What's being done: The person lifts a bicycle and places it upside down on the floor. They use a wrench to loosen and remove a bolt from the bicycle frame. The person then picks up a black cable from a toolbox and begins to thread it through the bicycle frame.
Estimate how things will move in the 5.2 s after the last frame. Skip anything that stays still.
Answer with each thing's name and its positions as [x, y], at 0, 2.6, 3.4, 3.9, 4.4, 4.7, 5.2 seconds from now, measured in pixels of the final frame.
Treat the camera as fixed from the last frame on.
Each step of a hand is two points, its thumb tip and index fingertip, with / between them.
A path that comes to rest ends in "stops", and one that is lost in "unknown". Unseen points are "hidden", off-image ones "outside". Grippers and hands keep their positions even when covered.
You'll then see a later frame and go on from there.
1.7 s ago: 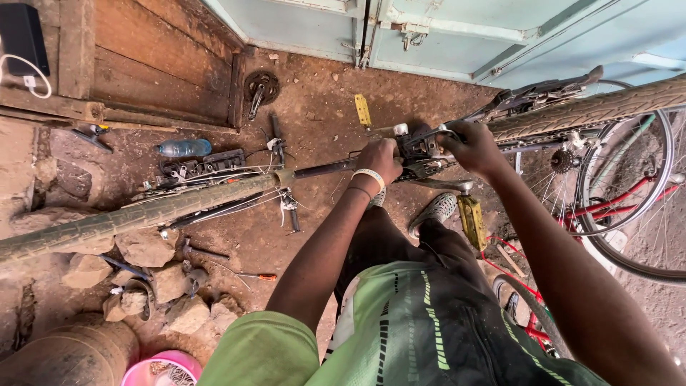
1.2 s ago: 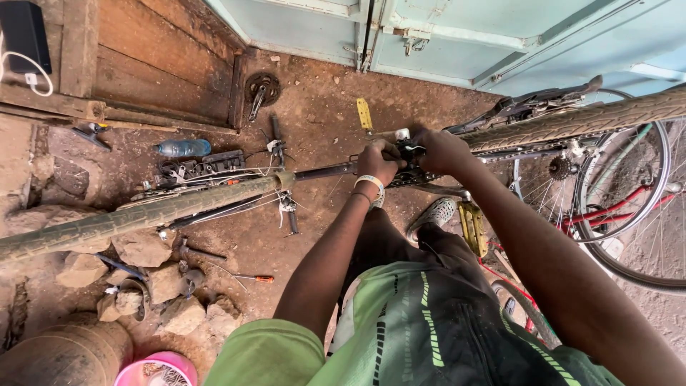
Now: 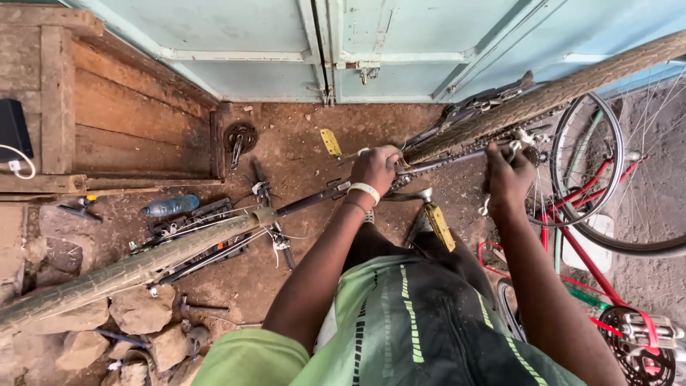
dark bicycle with yellow pedals: [359, 184] [366, 188] [346, 188] [351, 188] [337, 192] stops
silver ring wrench: [495, 184] hidden hidden [583, 175] [495, 270] [433, 305] outside
left hand: [397, 155]/[401, 155] [396, 168]/[395, 161] [331, 201]/[335, 203] [314, 244]/[317, 246] [323, 273]/[319, 270] [353, 303]/[351, 290] outside/[329, 385]

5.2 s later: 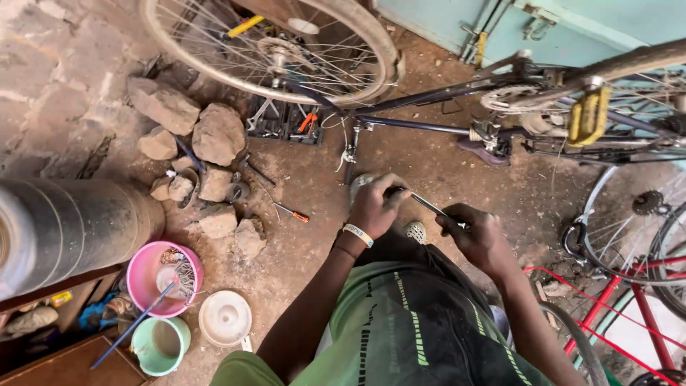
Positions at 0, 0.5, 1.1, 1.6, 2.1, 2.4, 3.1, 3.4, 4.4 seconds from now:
silver ring wrench: [429, 206] [310, 178] [347, 171] [510, 203] [619, 186] [685, 194] [662, 179] [622, 205] [269, 185]
left hand: [408, 190]/[409, 187] [283, 175]/[284, 172] [323, 157]/[325, 156] [475, 189]/[473, 188] [577, 182]/[571, 175] [588, 156]/[581, 150] [600, 171]/[577, 165] [560, 179]/[548, 168] [270, 183]/[265, 182]
right hand: [439, 220]/[438, 214] [331, 186]/[332, 178] [362, 183]/[367, 182] [542, 218]/[540, 217] [675, 190]/[655, 195] outside [682, 140]/[671, 140] [605, 158]/[591, 164] [276, 193]/[271, 180]

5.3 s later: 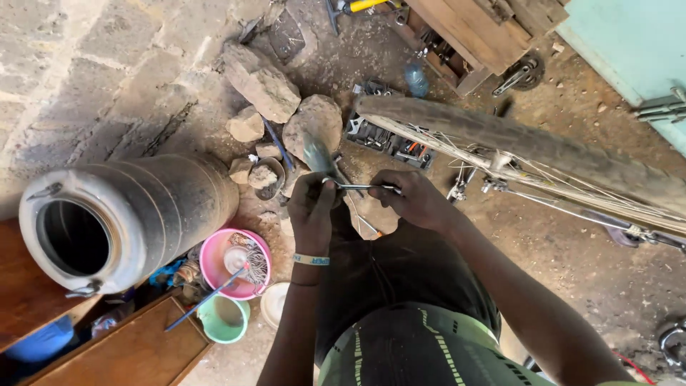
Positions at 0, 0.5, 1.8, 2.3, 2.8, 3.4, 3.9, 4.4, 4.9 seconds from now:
silver ring wrench: [359, 187] [311, 79] [320, 90] hidden hidden [330, 88] [339, 97] [328, 89] [331, 89]
coiled black cable: hidden hidden [375, 83] [374, 81] [368, 85] [349, 106] [347, 94] [337, 84] [338, 84]
left hand: [329, 180]/[327, 179] [314, 81]/[316, 87] [320, 84]/[326, 90] unknown
right hand: [372, 186]/[369, 189] [312, 89]/[311, 99] [363, 84]/[377, 79] [376, 80]/[383, 83] [370, 84]/[373, 86] [367, 102]/[357, 106] [353, 88]/[347, 96] [362, 123]/[377, 126] [363, 121]/[380, 123]

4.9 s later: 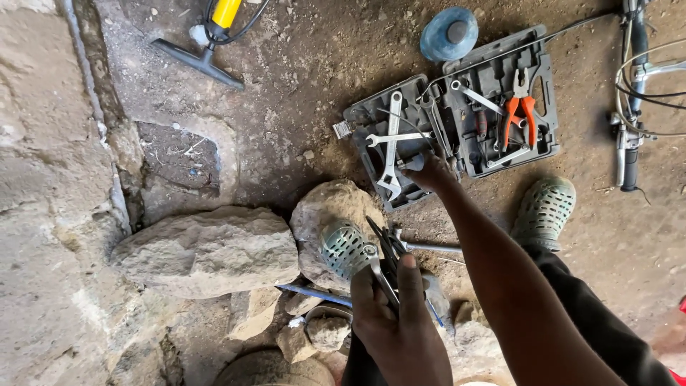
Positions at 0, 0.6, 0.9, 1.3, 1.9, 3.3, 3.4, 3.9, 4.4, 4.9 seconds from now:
silver ring wrench: [383, 279] [379, 284] [358, 282] [324, 305] hidden hidden hidden hidden hidden hidden
coiled black cable: [388, 252] [380, 248] [356, 260] [324, 297] hidden hidden hidden hidden hidden hidden
left hand: [405, 260]/[406, 268] [404, 263]/[401, 265] [377, 266]/[391, 257] [349, 312]/[355, 300] unknown
right hand: [400, 172]/[422, 145] [441, 160]/[440, 155] [449, 218]/[441, 217] [488, 363]/[488, 348] unknown

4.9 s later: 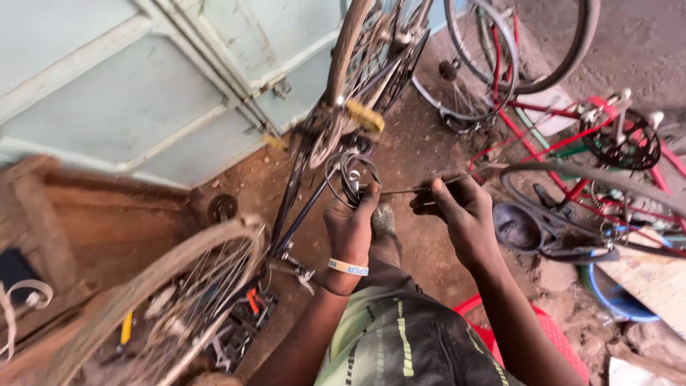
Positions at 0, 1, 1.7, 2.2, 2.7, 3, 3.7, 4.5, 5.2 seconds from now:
silver ring wrench: [355, 187] [431, 44] [415, 70] [401, 80] [425, 81] [425, 89] [428, 86] [428, 81] [416, 87]
coiled black cable: [354, 178] [425, 42] [407, 78] [400, 70] [404, 60] [405, 61] [403, 67] [400, 75] [394, 93]
left hand: [377, 183]/[376, 189] [440, 36]/[439, 38] [422, 61]/[425, 68] [408, 64]/[402, 72] [400, 61]/[398, 75] [399, 70]/[395, 84] [400, 66]/[397, 81] [402, 62]/[397, 73] [400, 78]/[397, 88]
right hand: [437, 181]/[428, 183] [462, 6]/[459, 12] [437, 19]/[435, 22] [427, 30]/[429, 35] outside outside [449, 17]/[441, 23] [451, 5]/[432, 10] [445, 4]/[426, 9]

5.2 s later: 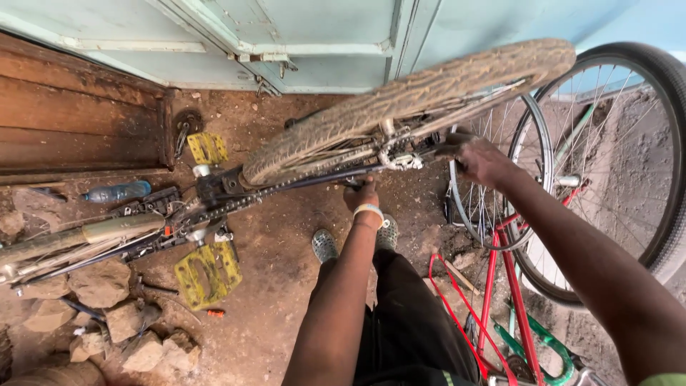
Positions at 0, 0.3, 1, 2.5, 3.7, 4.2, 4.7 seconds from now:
silver ring wrench: [366, 212] [356, 212] [323, 315] outside outside outside outside
coiled black cable: [356, 186] [344, 191] [307, 298] outside outside outside outside
left hand: [373, 175]/[366, 180] [365, 194]/[359, 193] [341, 331]/[324, 306] outside outside outside outside
right hand: [450, 165]/[430, 150] [453, 174]/[452, 172] [336, 290]/[337, 288] outside outside outside outside

